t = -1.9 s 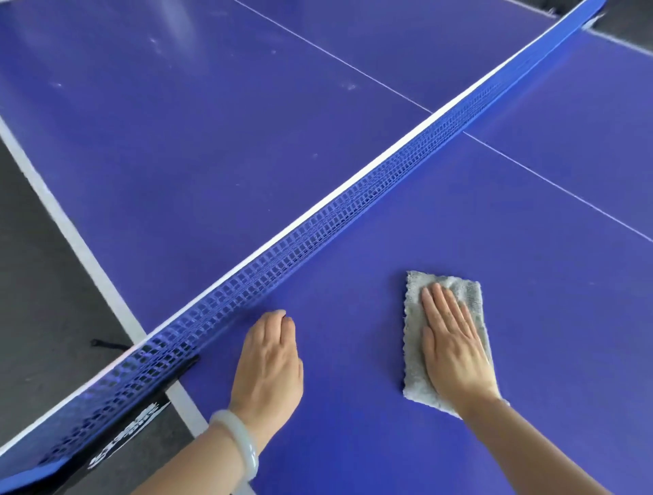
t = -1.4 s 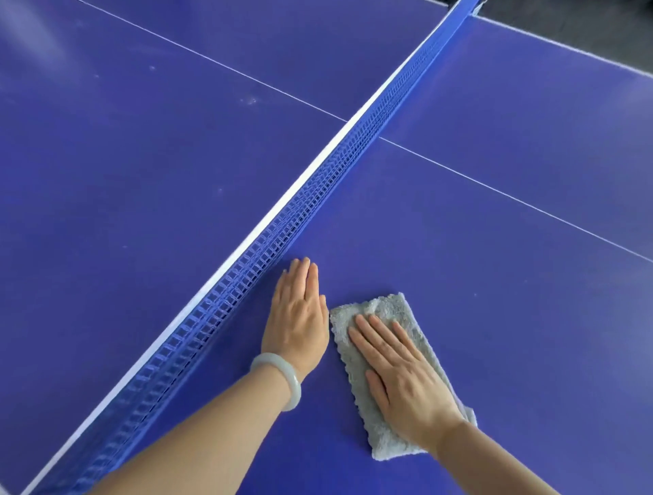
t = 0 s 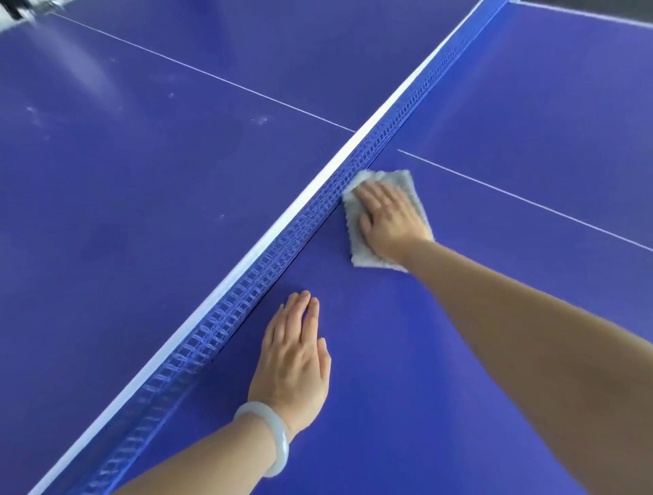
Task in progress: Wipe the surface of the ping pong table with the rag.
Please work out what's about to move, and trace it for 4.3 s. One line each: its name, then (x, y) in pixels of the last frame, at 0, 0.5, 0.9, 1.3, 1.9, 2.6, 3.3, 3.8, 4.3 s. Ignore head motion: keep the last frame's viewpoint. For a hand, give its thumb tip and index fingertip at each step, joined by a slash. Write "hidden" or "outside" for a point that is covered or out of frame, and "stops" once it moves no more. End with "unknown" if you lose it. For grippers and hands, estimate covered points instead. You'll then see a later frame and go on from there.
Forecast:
gray cleaning rag: (386, 219) (472, 259) (505, 365) (478, 436) (603, 455) outside (547, 318) (582, 417) outside
left hand: (317, 339)/(310, 307) (314, 338)/(309, 304) (313, 340)/(307, 304) (310, 342)/(304, 308) (512, 374)/(497, 328) (509, 378)/(487, 337) (511, 377)/(489, 338) (504, 372)/(493, 332) (493, 379)/(488, 340)
right hand: (364, 208)/(363, 183) (452, 244)/(467, 214) (476, 348)/(485, 303) (446, 421)/(451, 363) (566, 435)/(558, 376) outside (516, 300)/(531, 264) (550, 389)/(586, 354) outside

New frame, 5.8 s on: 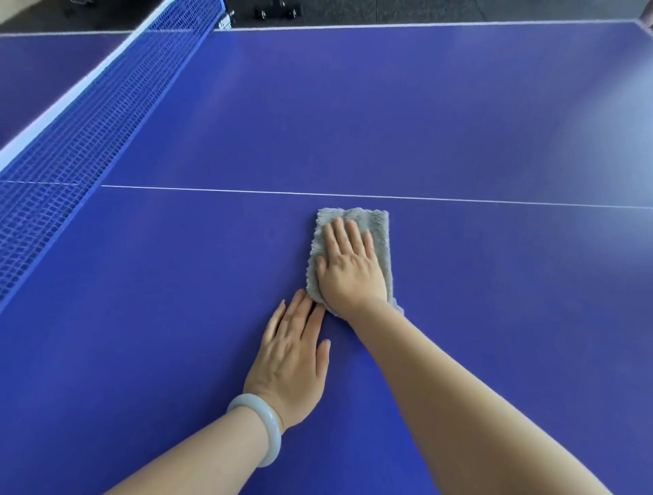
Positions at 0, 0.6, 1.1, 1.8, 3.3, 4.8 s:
gray cleaning rag: (351, 263) (370, 347) (613, 378) outside outside outside
left hand: (322, 338)/(316, 301) (322, 338)/(317, 299) (340, 354)/(342, 321) (510, 371)/(487, 325) (499, 365)/(492, 322) outside
right hand: (325, 253)/(336, 220) (340, 335)/(354, 293) (579, 353)/(600, 315) outside outside outside

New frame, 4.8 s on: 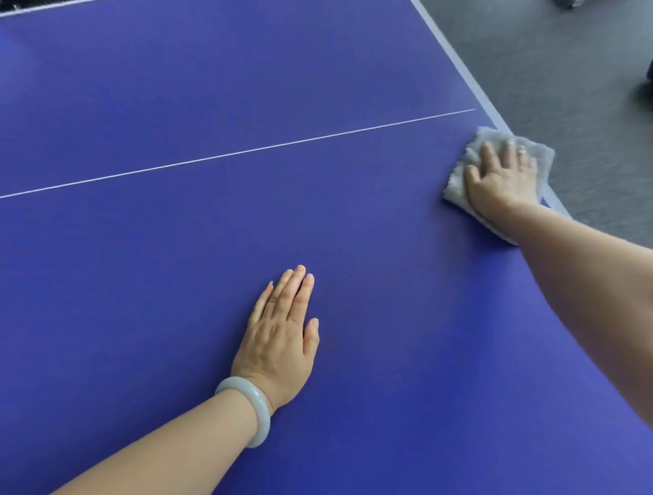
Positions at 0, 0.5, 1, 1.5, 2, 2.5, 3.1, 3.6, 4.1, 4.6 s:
gray cleaning rag: (499, 184) (524, 308) (566, 418) outside outside outside outside outside outside outside
left hand: (311, 318)/(307, 276) (310, 318)/(304, 275) (308, 315)/(304, 278) (327, 370)/(323, 327) outside/(350, 429) outside/(350, 430) outside/(349, 434) outside/(157, 448) outside/(156, 476) outside/(153, 492)
right hand: (471, 167)/(488, 148) (495, 291)/(509, 255) (533, 399)/(543, 351) outside/(437, 428) outside/(447, 493) outside outside outside/(429, 490) outside outside

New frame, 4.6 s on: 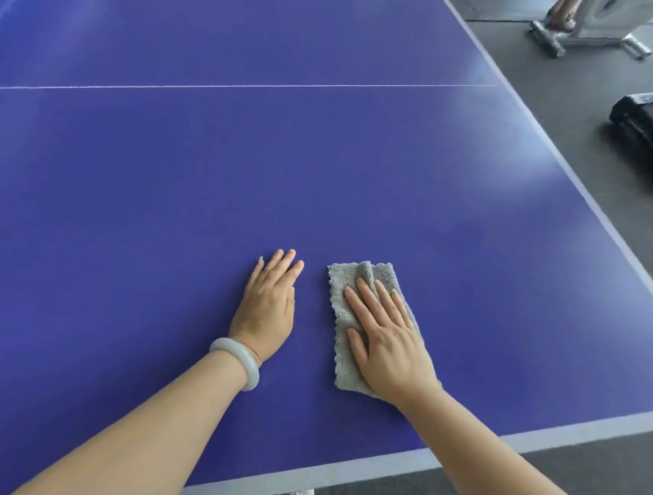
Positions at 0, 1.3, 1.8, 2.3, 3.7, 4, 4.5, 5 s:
gray cleaning rag: (373, 329) (277, 390) outside hidden hidden outside outside outside
left hand: (286, 285)/(298, 261) (174, 375)/(168, 339) outside unknown
right hand: (354, 326)/(353, 288) (263, 391)/(243, 362) outside unknown

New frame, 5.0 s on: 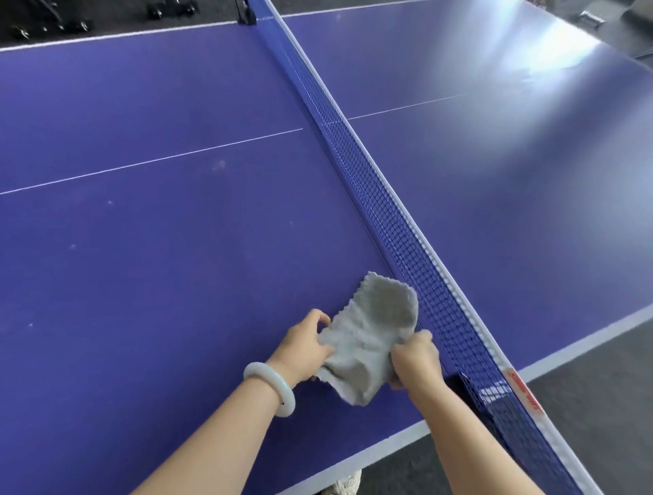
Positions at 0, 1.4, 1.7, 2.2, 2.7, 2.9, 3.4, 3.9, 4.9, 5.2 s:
gray cleaning rag: (367, 337) (375, 406) (382, 398) (325, 394) (321, 375) (388, 333) (331, 314) (314, 315) (266, 286) (268, 286)
left hand: (332, 342)/(331, 321) (266, 320)/(257, 291) (265, 321)/(257, 291) (265, 321)/(256, 292) (265, 320)/(258, 293) (244, 306)/(247, 285) (219, 277)/(210, 255) (216, 276)/(210, 257) (216, 277)/(212, 256) (195, 252)/(188, 233)
right hand: (403, 345)/(407, 338) (374, 363)/(420, 364) (386, 359)/(430, 359) (327, 361)/(362, 352) (309, 347)/(319, 315) (383, 302)/(403, 275) (311, 302)/(301, 273) (289, 309)/(281, 278) (245, 275)/(238, 248) (251, 277)/(242, 248)

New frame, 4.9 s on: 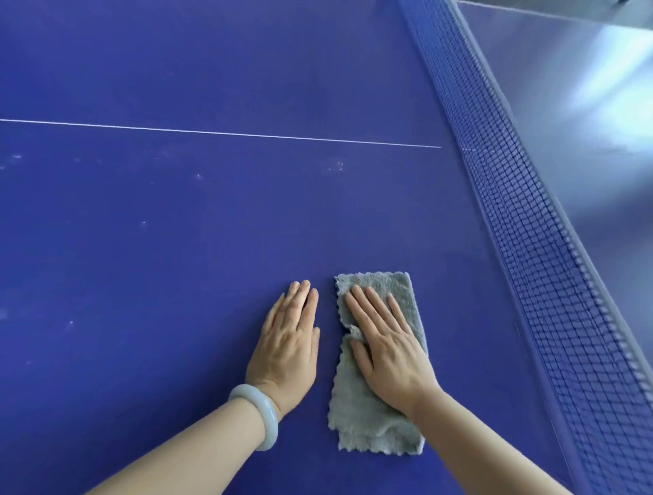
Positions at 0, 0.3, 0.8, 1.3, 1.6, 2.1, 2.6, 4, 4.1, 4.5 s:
gray cleaning rag: (377, 362) (380, 363) (441, 218) (445, 202) (376, 211) (346, 237) (340, 209) (431, 266) (458, 281) (412, 344)
left hand: (313, 327)/(312, 292) (291, 279)/(287, 249) (292, 241)/(275, 223) (295, 241)/(277, 224) (294, 240)/(276, 222) (278, 241)/(274, 220) (272, 248)/(272, 220) stops
right hand: (350, 335)/(349, 293) (356, 338)/(353, 295) (431, 191)/(445, 173) (433, 175)/(453, 156) (350, 195)/(342, 166) (316, 221)/(300, 196) (316, 190)/(314, 167) (412, 245)/(414, 218) (448, 255)/(458, 231) (391, 322)/(391, 286)

